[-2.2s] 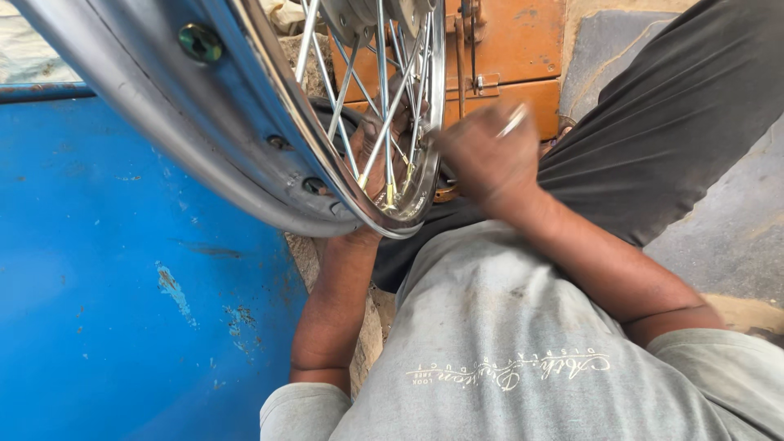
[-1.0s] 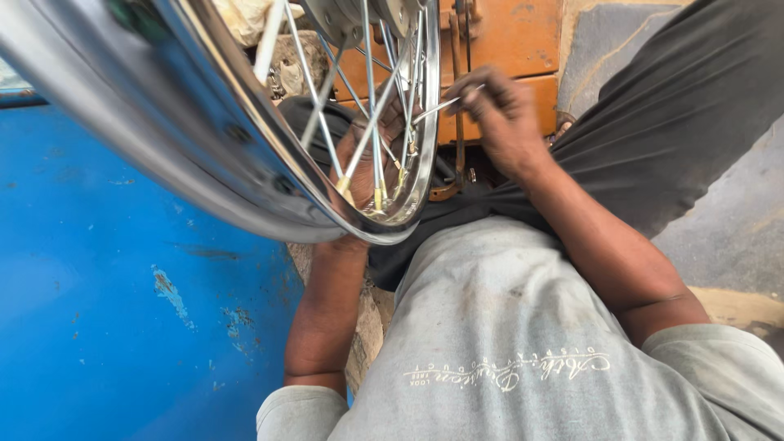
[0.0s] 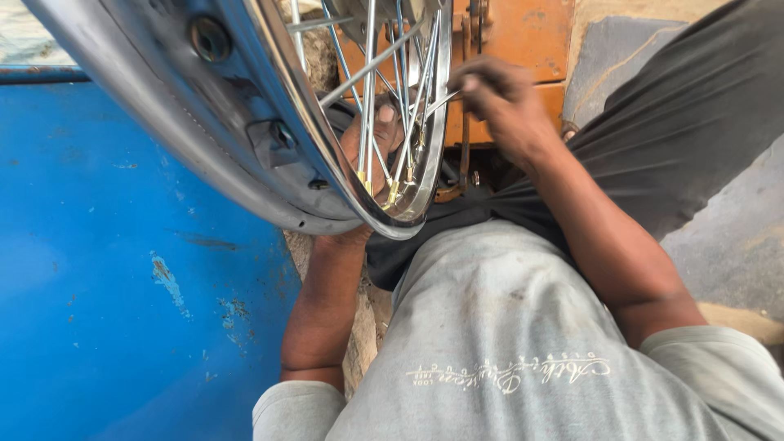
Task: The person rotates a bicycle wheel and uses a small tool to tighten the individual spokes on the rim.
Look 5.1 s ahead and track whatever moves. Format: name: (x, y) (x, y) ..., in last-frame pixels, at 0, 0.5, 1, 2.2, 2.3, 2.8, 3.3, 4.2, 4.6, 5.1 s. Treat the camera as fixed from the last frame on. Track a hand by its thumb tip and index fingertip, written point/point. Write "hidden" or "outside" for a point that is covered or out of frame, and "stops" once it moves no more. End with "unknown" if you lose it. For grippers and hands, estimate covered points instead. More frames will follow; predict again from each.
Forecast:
chrome spoked wheel: (300, 96) (311, 98) (306, 90) (327, 73) (327, 72) (354, 77) (349, 74) (339, 77) (344, 76) (347, 80)
small metal spoke wrench: (458, 94) (471, 128) (556, 40) (528, 81) (535, 44) outside hidden hidden hidden hidden
left hand: (362, 121)/(387, 104) (356, 128)/(389, 111) (245, 172)/(295, 92) (404, 187)/(393, 172) (404, 183)/(393, 168) (383, 129)/(370, 111) (385, 120)/(371, 98) (411, 175)/(403, 160) (408, 175)/(397, 165) (417, 170)/(412, 156)
right hand: (467, 76)/(459, 82) (462, 130)/(457, 132) (580, 32)/(567, 36) (546, 35)/(535, 50) (516, 42)/(521, 35) (474, 2)/outside (460, 7)/outside (463, 10)/outside stops

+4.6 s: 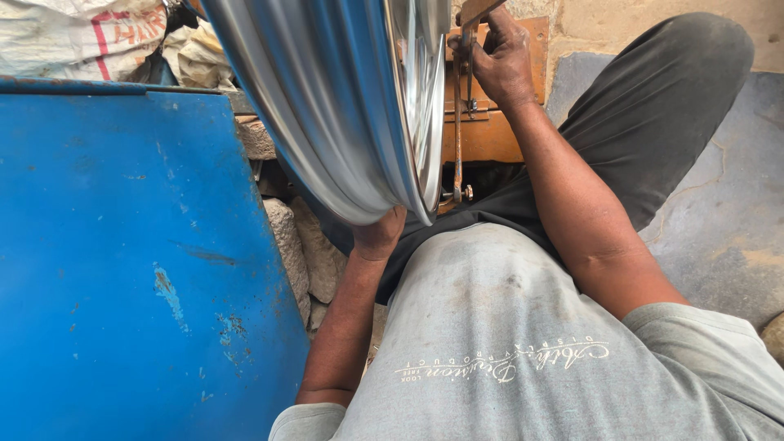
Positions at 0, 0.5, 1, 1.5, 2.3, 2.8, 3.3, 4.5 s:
chrome spoked wheel: (343, 92) (345, 96) (336, 100) (324, 96) (313, 107) (310, 112) (306, 111) (318, 106)
small metal spoke wrench: hidden hidden hidden (507, 82) (442, 158) (454, 132) (461, 155) (468, 117)
left hand: (403, 185)/(393, 175) (412, 180)/(407, 167) (398, 229)/(365, 202) (366, 184)/(356, 153) (382, 103)/(402, 82) (357, 135)/(380, 110) (357, 138)/(382, 117) (362, 161)/(389, 142)
right hand: (450, 37)/(460, 17) (451, 36)/(459, 16) (449, 41)/(459, 21) (493, 80)/(479, 67) (443, 180)/(432, 166) (463, 131)/(448, 141) (446, 156)/(440, 161) (453, 131)/(454, 130)

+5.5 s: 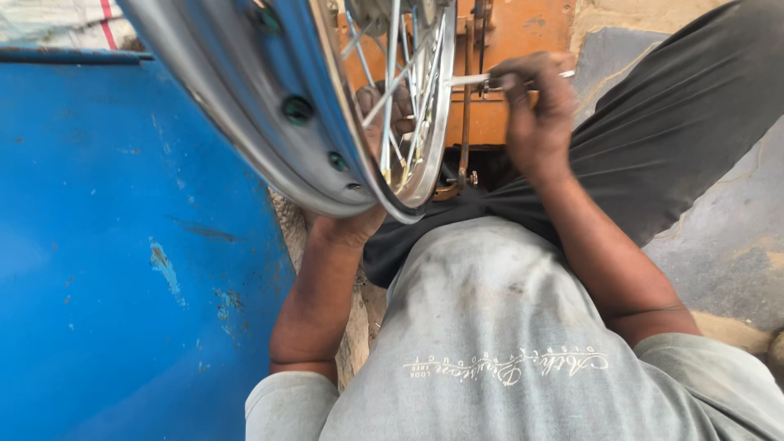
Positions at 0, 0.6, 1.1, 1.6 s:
small metal spoke wrench: (500, 78) (474, 88) (465, 145) (479, 78)
left hand: (368, 158)/(390, 140) (324, 148)/(356, 132) (378, 159)/(385, 115) (371, 171)/(378, 118)
right hand: (503, 72)/(497, 74) (489, 75)/(479, 74) (448, 153)/(453, 142) (492, 69)/(484, 72)

